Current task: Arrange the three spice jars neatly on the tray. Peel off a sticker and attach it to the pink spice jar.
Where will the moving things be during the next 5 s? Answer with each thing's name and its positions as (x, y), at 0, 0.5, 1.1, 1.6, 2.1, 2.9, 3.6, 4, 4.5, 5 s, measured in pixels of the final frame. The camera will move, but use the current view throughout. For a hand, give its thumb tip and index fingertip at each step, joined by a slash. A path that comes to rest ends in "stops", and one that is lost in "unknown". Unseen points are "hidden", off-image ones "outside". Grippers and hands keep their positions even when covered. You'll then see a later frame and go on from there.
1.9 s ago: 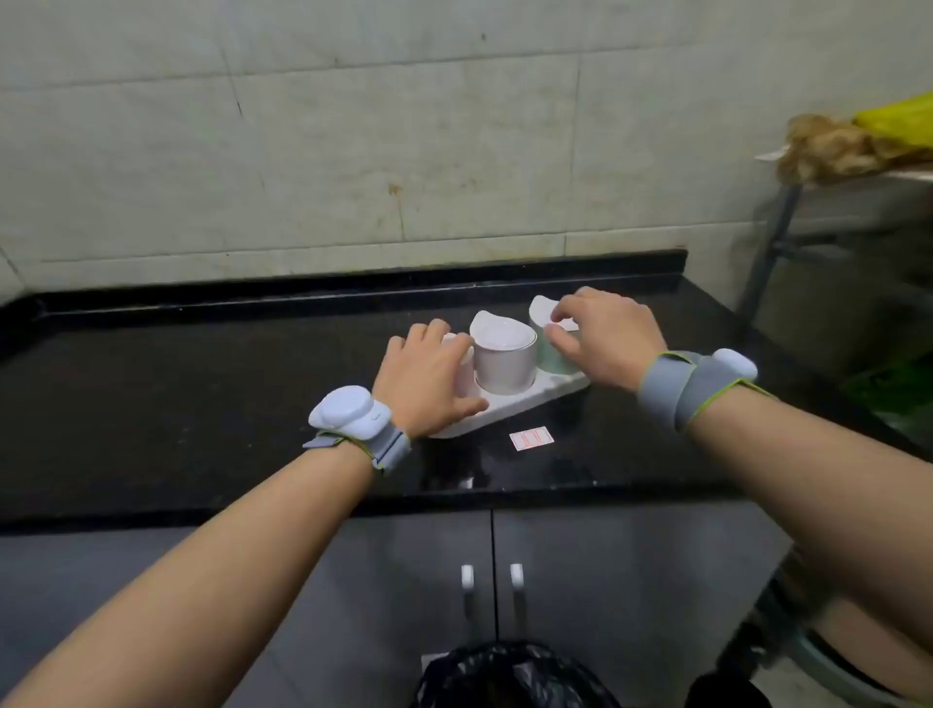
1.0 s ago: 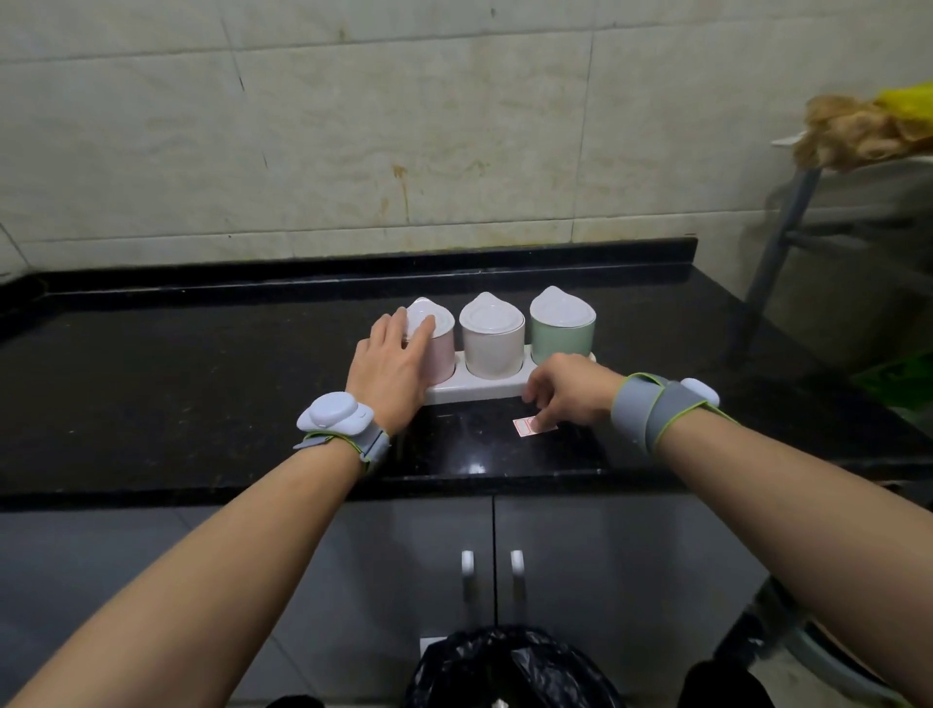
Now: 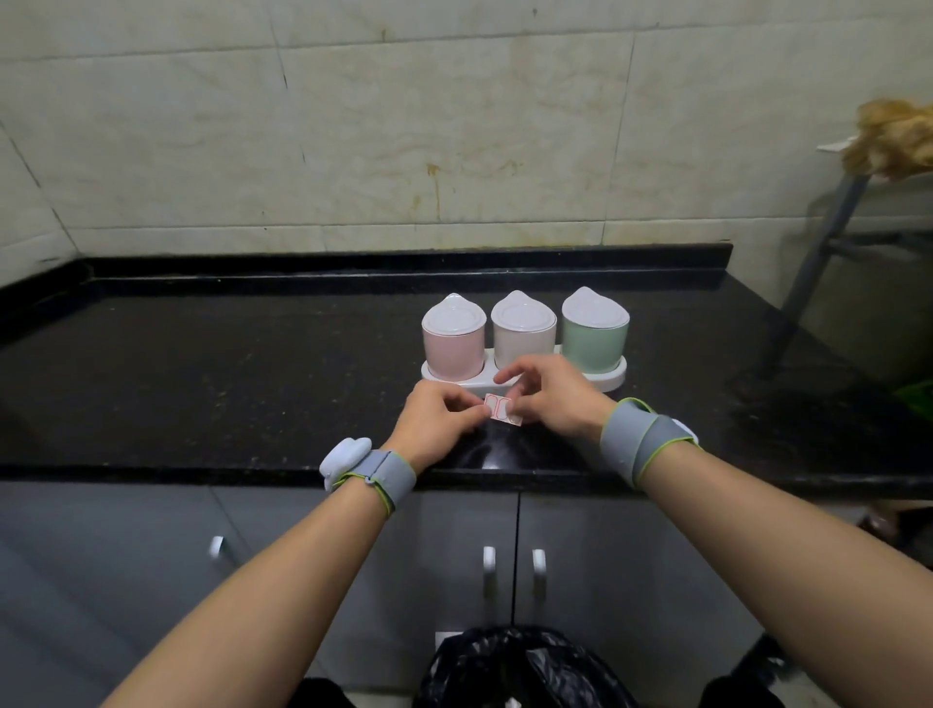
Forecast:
small yellow-backed sticker sheet: (503, 409) (483, 401) (469, 396) (472, 399) (472, 400) (474, 400) (468, 412) stops
left hand: (490, 411)/(486, 415) (479, 405)/(478, 410) (466, 398)/(477, 401) (469, 399)/(481, 403) (468, 400)/(481, 406) (465, 399)/(478, 406) (470, 402)/(473, 397) (484, 410)/(481, 394) stops
right hand: (511, 411)/(496, 387) (501, 404)/(499, 396) (490, 408)/(485, 402) (483, 410)/(487, 407) (491, 409)/(487, 408) (496, 407)/(500, 412) (498, 407)/(500, 417) (503, 407)/(501, 418) stops

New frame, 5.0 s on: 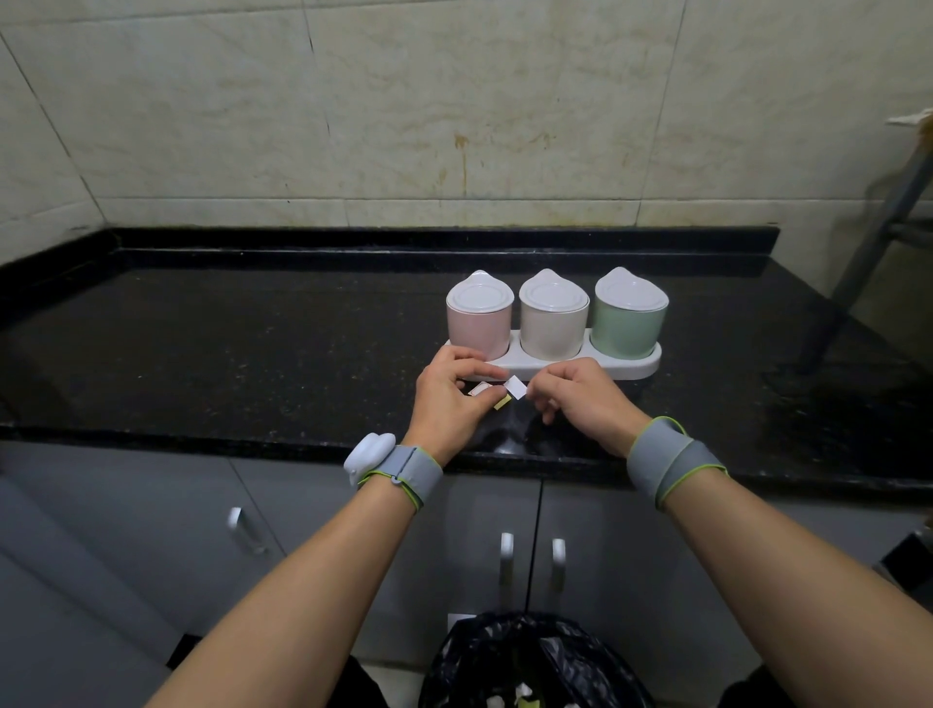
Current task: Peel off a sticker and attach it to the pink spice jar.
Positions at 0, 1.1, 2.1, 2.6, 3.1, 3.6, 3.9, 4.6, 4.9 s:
green spice jar: (628, 314) (628, 314) (628, 314) (615, 294) (633, 290) stops
red-bordered white sticker: (515, 387) (514, 380) (517, 369) (522, 369) (505, 360) (496, 353) stops
left hand: (504, 387)/(506, 372) (509, 383)/(501, 387) (457, 377)/(432, 320) (462, 389)/(446, 317) (477, 377)/(469, 302) (494, 371)/(471, 309) (494, 360)/(473, 308) (494, 352)/(475, 310) (500, 350)/(474, 311)
right hand: (533, 387)/(528, 403) (521, 388)/(523, 376) (528, 377)/(533, 376) (528, 370)/(537, 376) (513, 363)/(515, 366) (503, 355)/(506, 361) (502, 350)/(505, 358) (509, 355)/(508, 356) (530, 359)/(522, 351)

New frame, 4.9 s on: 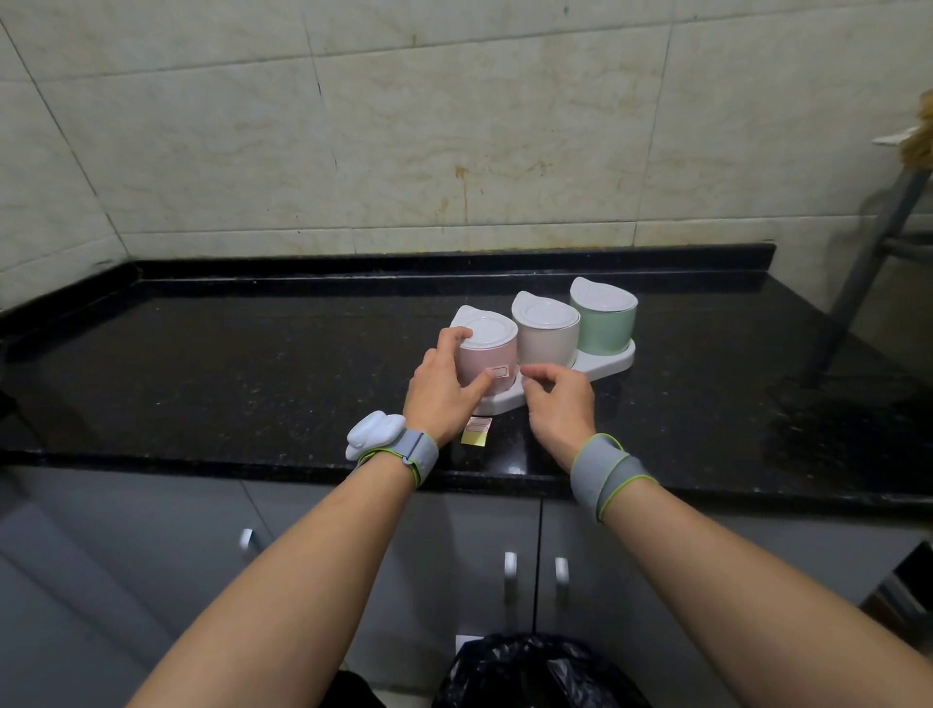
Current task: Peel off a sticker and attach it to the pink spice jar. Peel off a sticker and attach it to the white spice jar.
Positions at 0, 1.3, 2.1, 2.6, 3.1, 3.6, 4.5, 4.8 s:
small yellow-backed sticker sheet: (475, 431) (475, 431) (475, 436) (491, 431) (509, 423) (520, 402) (511, 411) (510, 410)
red-bordered white sticker: (499, 371) (479, 374) stops
left hand: (497, 373)/(472, 336) (464, 372)/(462, 327) (490, 436)/(452, 431) (480, 436)/(474, 427) (495, 425)/(497, 413) (506, 409)/(508, 419) stops
right hand: (528, 381)/(520, 373) (537, 410)/(519, 406) (545, 417)/(521, 418) (535, 413)/(521, 406) (521, 411)/(523, 415) (536, 400)/(538, 407) (522, 414)/(520, 416) (519, 418)/(519, 418)

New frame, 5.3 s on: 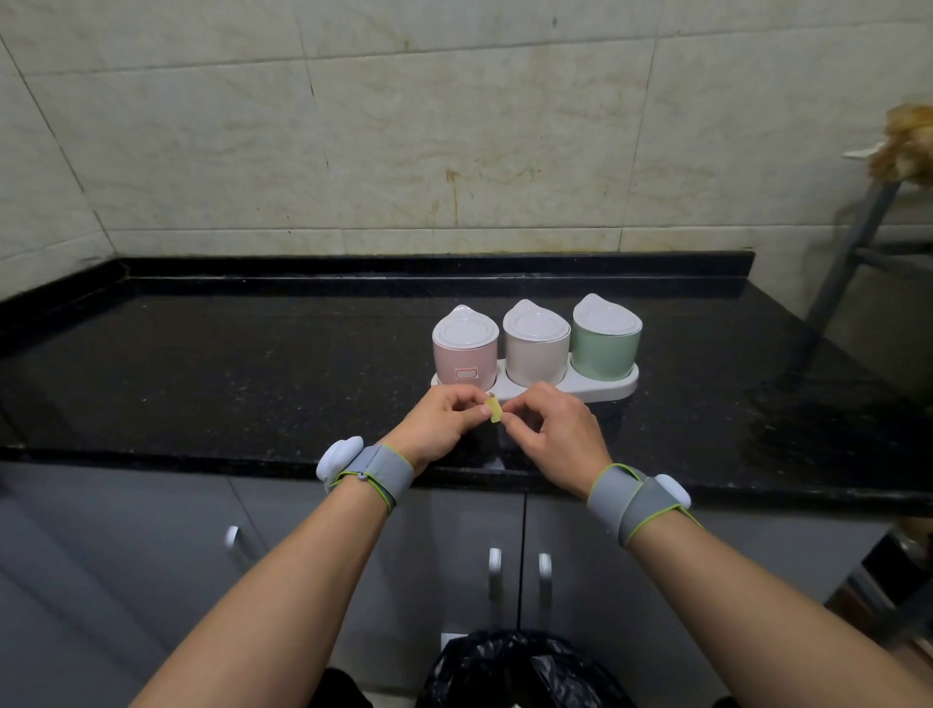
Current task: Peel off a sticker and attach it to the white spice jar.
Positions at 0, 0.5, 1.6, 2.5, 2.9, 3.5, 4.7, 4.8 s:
red-bordered white sticker: hidden hidden (504, 405) (517, 399) (548, 372) (561, 362) (527, 369) (526, 369)
left hand: (492, 409)/(500, 414) (492, 409)/(501, 415) (494, 397)/(499, 393) (503, 397)/(499, 396) (505, 397)/(513, 384) (487, 395)/(496, 385) (520, 364)/(521, 328) (517, 364)/(520, 329)
right hand: (503, 417)/(504, 417) (508, 412)/(511, 417) (514, 408)/(516, 411) (529, 392)/(531, 410) (559, 379)/(558, 387) (568, 370)/(565, 372) (550, 392)/(534, 374) (550, 393)/(534, 374)

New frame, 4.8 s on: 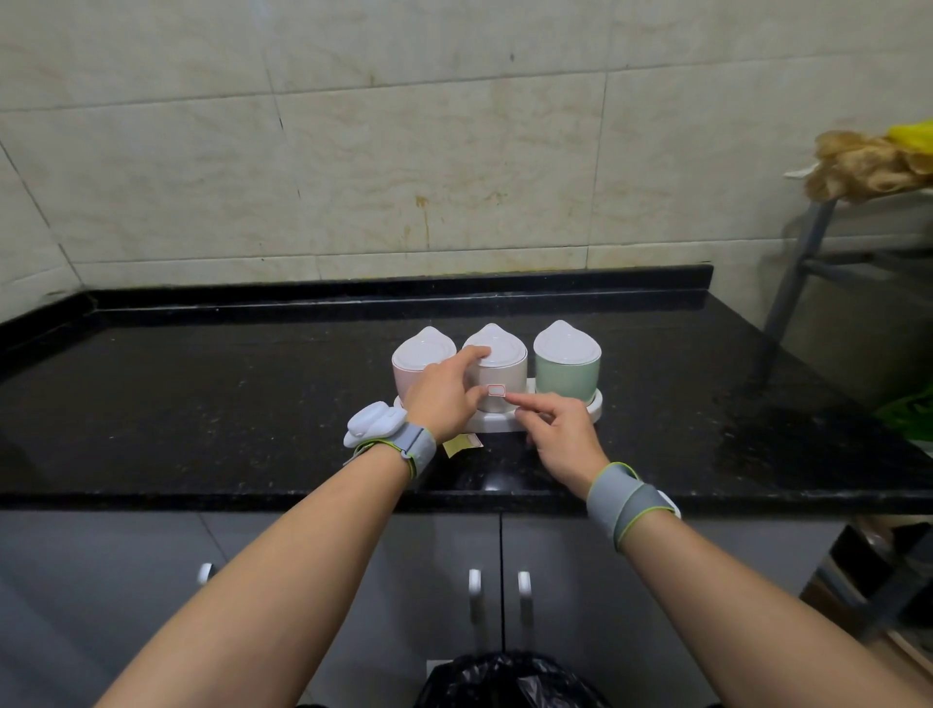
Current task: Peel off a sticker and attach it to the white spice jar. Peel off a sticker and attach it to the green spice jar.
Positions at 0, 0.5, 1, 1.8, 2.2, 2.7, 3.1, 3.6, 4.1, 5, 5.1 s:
small yellow-backed sticker sheet: (462, 444) (462, 444) (462, 444) (462, 444) (462, 444) (475, 443) (467, 439) (463, 442) (481, 427) (488, 426) (491, 428)
red-bordered white sticker: (474, 439) (474, 439) (474, 439) (474, 439) (474, 439) (478, 442) (473, 438) (470, 440) (489, 420) (496, 416) (499, 419)
left hand: (487, 384)/(489, 350) (490, 387)/(490, 351) (507, 383)/(488, 353) (486, 386)/(492, 350) (475, 398)/(488, 344) (477, 439)/(451, 424) (469, 434)/(458, 423) (462, 447)/(454, 437) (471, 430)/(474, 431) (482, 427)/(491, 428) (483, 433)/(493, 430)
right hand: (520, 412)/(504, 394) (528, 408)/(520, 392) (539, 409)/(534, 417) (540, 411)/(537, 426) (538, 411)/(534, 420) (534, 413)/(519, 418) (534, 412)/(524, 402) (528, 416)/(519, 406) (508, 426)/(505, 416) stops

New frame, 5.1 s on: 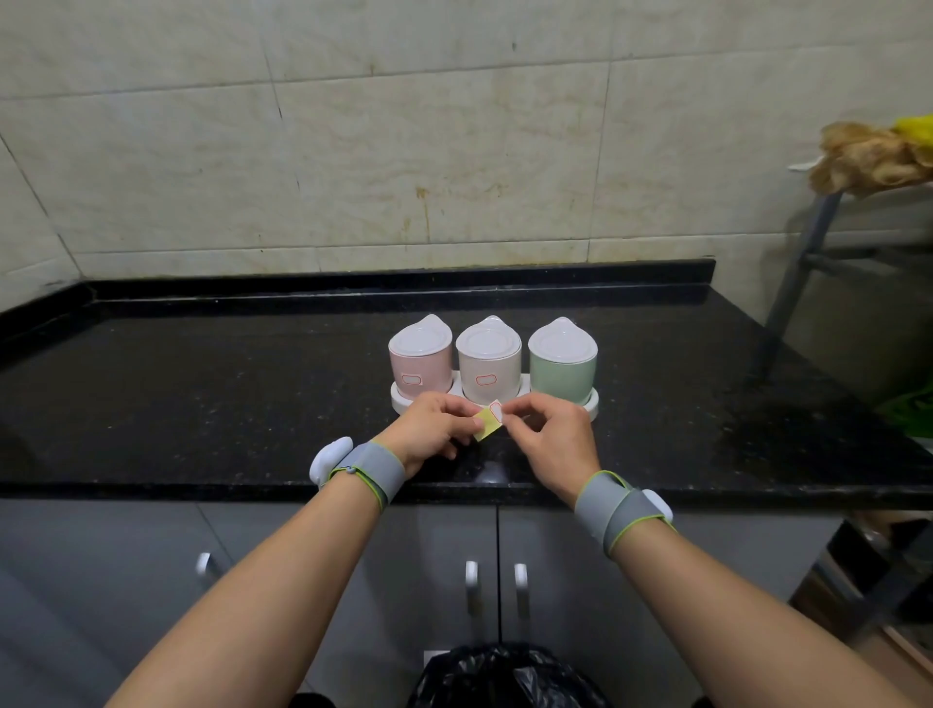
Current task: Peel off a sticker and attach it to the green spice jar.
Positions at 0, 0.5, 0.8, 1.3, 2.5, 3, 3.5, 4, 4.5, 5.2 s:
red-bordered white sticker: (497, 412) (493, 411) (495, 418) (497, 420) (499, 413) (490, 409) (501, 401) (557, 395) (561, 385) (561, 383)
left hand: (481, 426)/(491, 423) (481, 426)/(491, 420) (482, 428)/(493, 423) (481, 429)/(493, 424) (488, 406)/(487, 407) (475, 408)/(469, 411) (496, 397)/(491, 403) (518, 381)/(522, 363) (545, 385)/(552, 334) (558, 378)/(550, 341)
right hand: (502, 416)/(501, 415) (495, 422)/(497, 420) (498, 420)/(497, 424) (500, 426)/(498, 430) (509, 417)/(509, 422) (506, 420)/(506, 417) (513, 406)/(517, 414) (560, 393)/(574, 406) (569, 383)/(581, 394) (594, 384)/(593, 385)

